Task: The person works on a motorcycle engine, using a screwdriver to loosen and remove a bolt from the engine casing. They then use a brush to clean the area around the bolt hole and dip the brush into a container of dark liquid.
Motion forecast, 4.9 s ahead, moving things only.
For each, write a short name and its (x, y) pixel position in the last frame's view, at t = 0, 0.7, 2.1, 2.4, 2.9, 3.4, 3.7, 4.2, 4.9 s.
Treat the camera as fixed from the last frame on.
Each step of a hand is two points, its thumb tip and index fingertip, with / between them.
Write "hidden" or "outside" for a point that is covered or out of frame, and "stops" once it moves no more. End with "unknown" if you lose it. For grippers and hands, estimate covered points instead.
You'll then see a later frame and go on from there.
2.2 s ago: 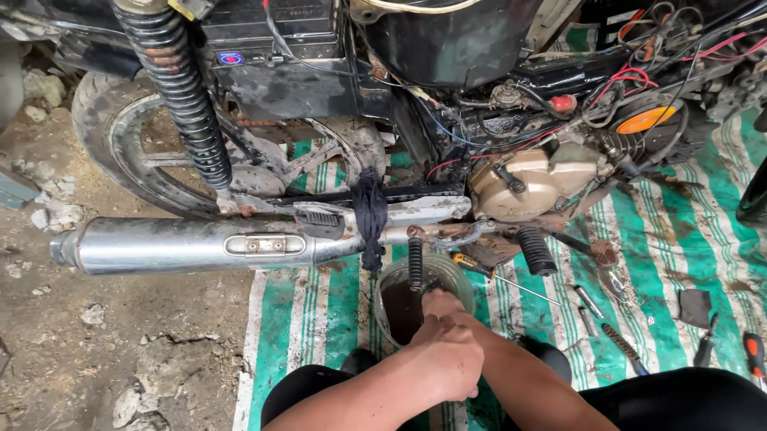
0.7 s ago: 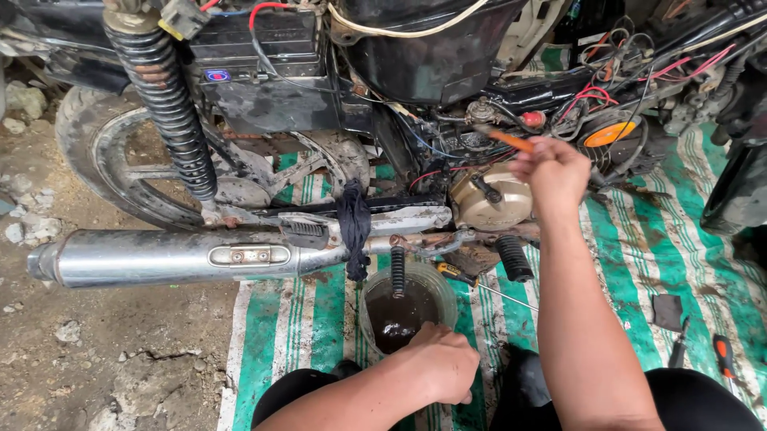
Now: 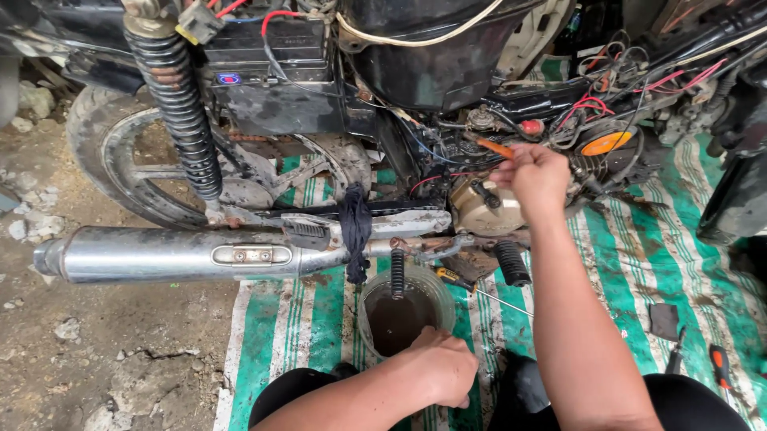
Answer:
orange-handled paintbrush: (496, 148) (481, 153) hidden (483, 261) (529, 139) (499, 147) (508, 143) (511, 139) (489, 142)
left hand: (464, 404)/(449, 381) (465, 404)/(447, 384) (456, 416)/(438, 391) (463, 422)/(443, 394) (466, 410)/(446, 385) stops
right hand: (534, 157)/(522, 149) (494, 165)/(486, 156) (418, 326)/(421, 330) (495, 273)/(481, 262) (529, 144)/(530, 131) (515, 149)/(512, 141) (530, 137)/(529, 133) (534, 136)/(529, 135) (502, 129)/(509, 130)

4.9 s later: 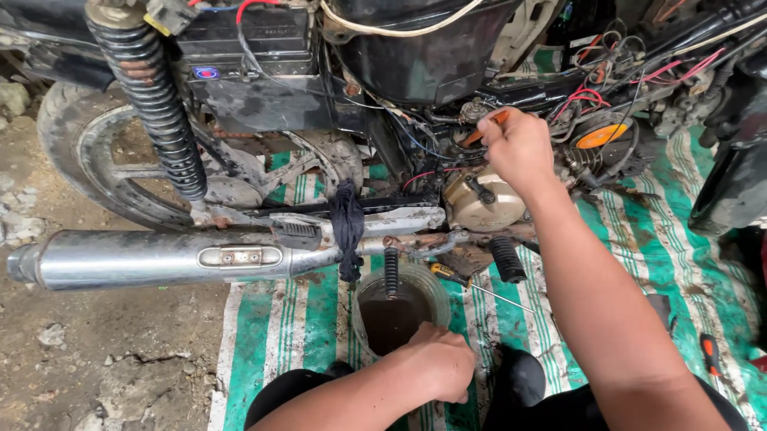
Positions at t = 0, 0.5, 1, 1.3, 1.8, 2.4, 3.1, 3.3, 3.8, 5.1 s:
orange-handled paintbrush: (482, 132) (470, 128) (481, 122) (485, 124) (491, 127) (497, 131) (493, 133) hidden hidden (568, 86)
right hand: (495, 118)/(502, 119) (475, 122)/(478, 123) (484, 123)/(489, 125) (483, 160)/(482, 157) (453, 146)/(458, 140) (473, 139)/(476, 134) (458, 141)/(468, 135) (465, 133)/(468, 126) (531, 96)/(531, 94) (582, 68)/(582, 71)

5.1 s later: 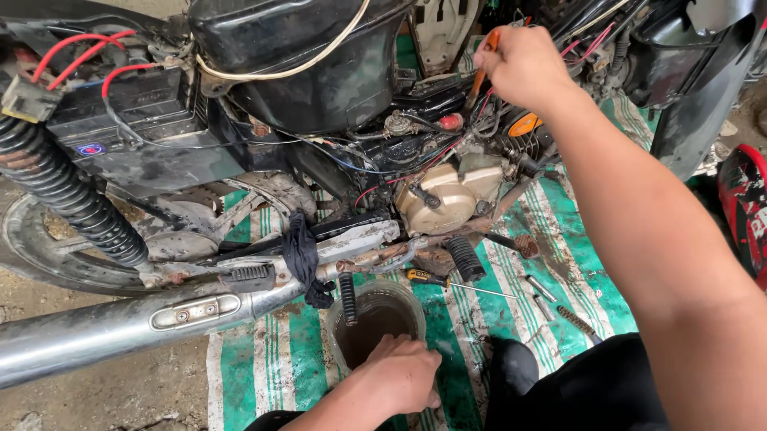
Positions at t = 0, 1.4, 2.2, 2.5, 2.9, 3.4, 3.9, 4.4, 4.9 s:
orange-handled paintbrush: (482, 72) (523, 138) (448, 56) (450, 66) (463, 117) (450, 156) (448, 144) (472, 137) (475, 143)
left hand: (434, 403)/(422, 377) (412, 348)/(411, 327) (425, 327)/(422, 311) (438, 325)/(430, 307) (433, 331)/(430, 315) (433, 348)/(427, 335) (430, 350)/(424, 336) (428, 352)/(422, 338) (426, 346)/(422, 331)
right hand: (490, 52)/(492, 54) (534, 132)/(524, 129) (455, 42)/(456, 46) (457, 48)/(457, 46) (472, 122)/(472, 109) (455, 165)/(453, 153) (464, 155)/(464, 144) (478, 150)/(475, 139) (485, 154)/(483, 144)

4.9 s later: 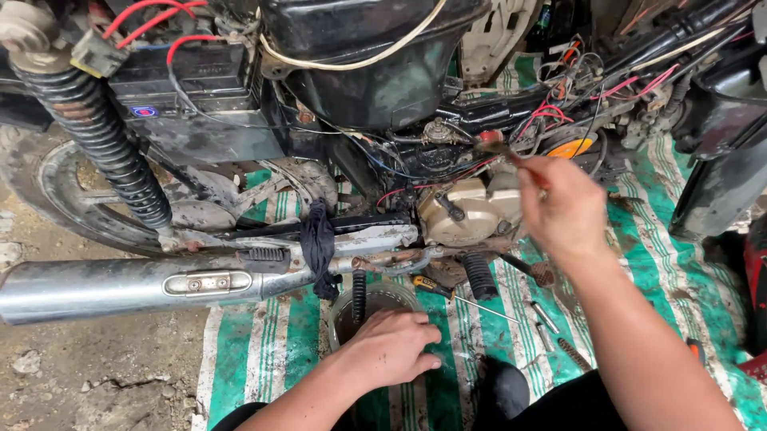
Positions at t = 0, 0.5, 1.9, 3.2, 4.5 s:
orange-handled paintbrush: (518, 162) (563, 168) (554, 175) (491, 164) (536, 102)
left hand: (433, 355)/(431, 340) (450, 195)/(442, 147) (443, 121)/(442, 125) (453, 107)/(443, 104) (451, 131)/(446, 131)
right hand: (526, 173)/(527, 163) (568, 172)/(566, 162) (560, 183)/(556, 173) (499, 188)/(494, 168) (542, 100)/(537, 96)

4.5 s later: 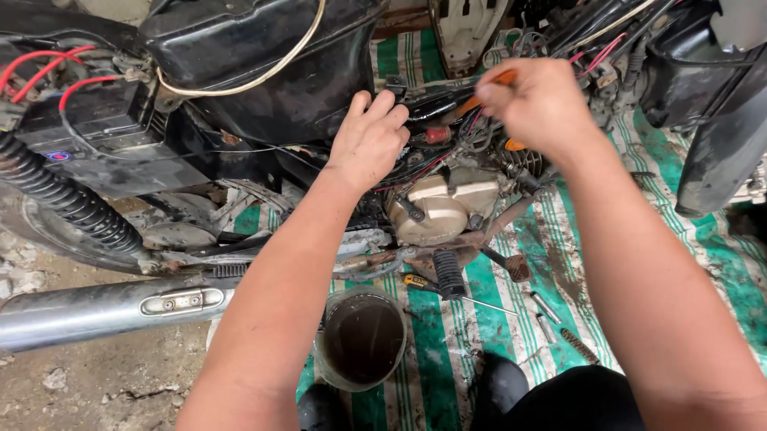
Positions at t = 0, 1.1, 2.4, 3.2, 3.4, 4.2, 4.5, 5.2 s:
orange-handled paintbrush: (476, 99) (482, 119) hidden (355, 156) (364, 157) (379, 144) (362, 143) (392, 142)
left hand: (400, 136)/(395, 137) (403, 127)/(391, 138) (370, 336)/(364, 321) (353, 315)/(345, 293) (356, 318)/(348, 294) (366, 328)/(359, 303) (372, 329)/(364, 302) (374, 330)/(367, 303)
right hand: (480, 97)/(477, 94) (492, 114)/(488, 112) (352, 335)/(355, 332) (379, 148)/(372, 142) (384, 158)/(376, 151) (388, 150)/(379, 138) (358, 153)/(358, 141) (413, 149)/(407, 135)

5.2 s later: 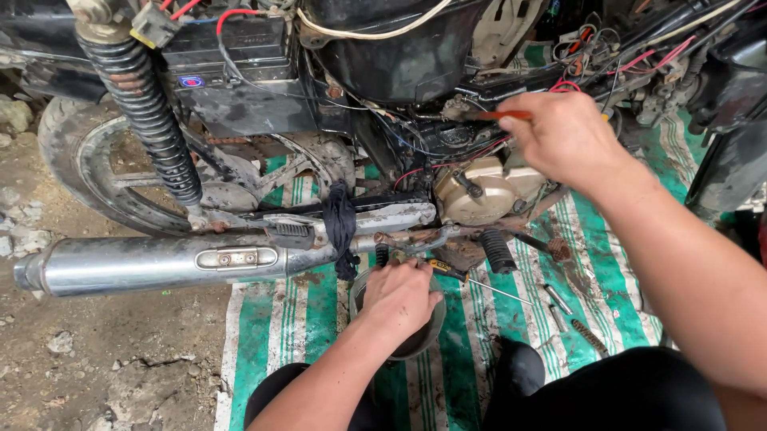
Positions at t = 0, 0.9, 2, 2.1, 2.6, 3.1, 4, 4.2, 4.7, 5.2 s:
orange-handled paintbrush: (491, 116) hidden (488, 80) (494, 72) (496, 76) (493, 84) (506, 95) (531, 96) (529, 79) (558, 88)
left hand: (434, 298)/(423, 275) (425, 298)/(415, 275) (411, 282)/(403, 266) (411, 283)/(403, 270) (416, 285)/(407, 264) (420, 288)/(406, 270) (421, 292)/(411, 272) (423, 294)/(413, 270) (424, 298)/(416, 275) (426, 301)/(418, 274)
right hand: (513, 123)/(506, 111) (476, 196)/(470, 196) (511, 67)/(510, 64) (504, 62)/(506, 63) (499, 67)/(504, 67) (497, 83)/(498, 83) (518, 95)/(516, 98) (548, 89)/(548, 87) (542, 63)/(540, 71) (567, 76)/(564, 79)

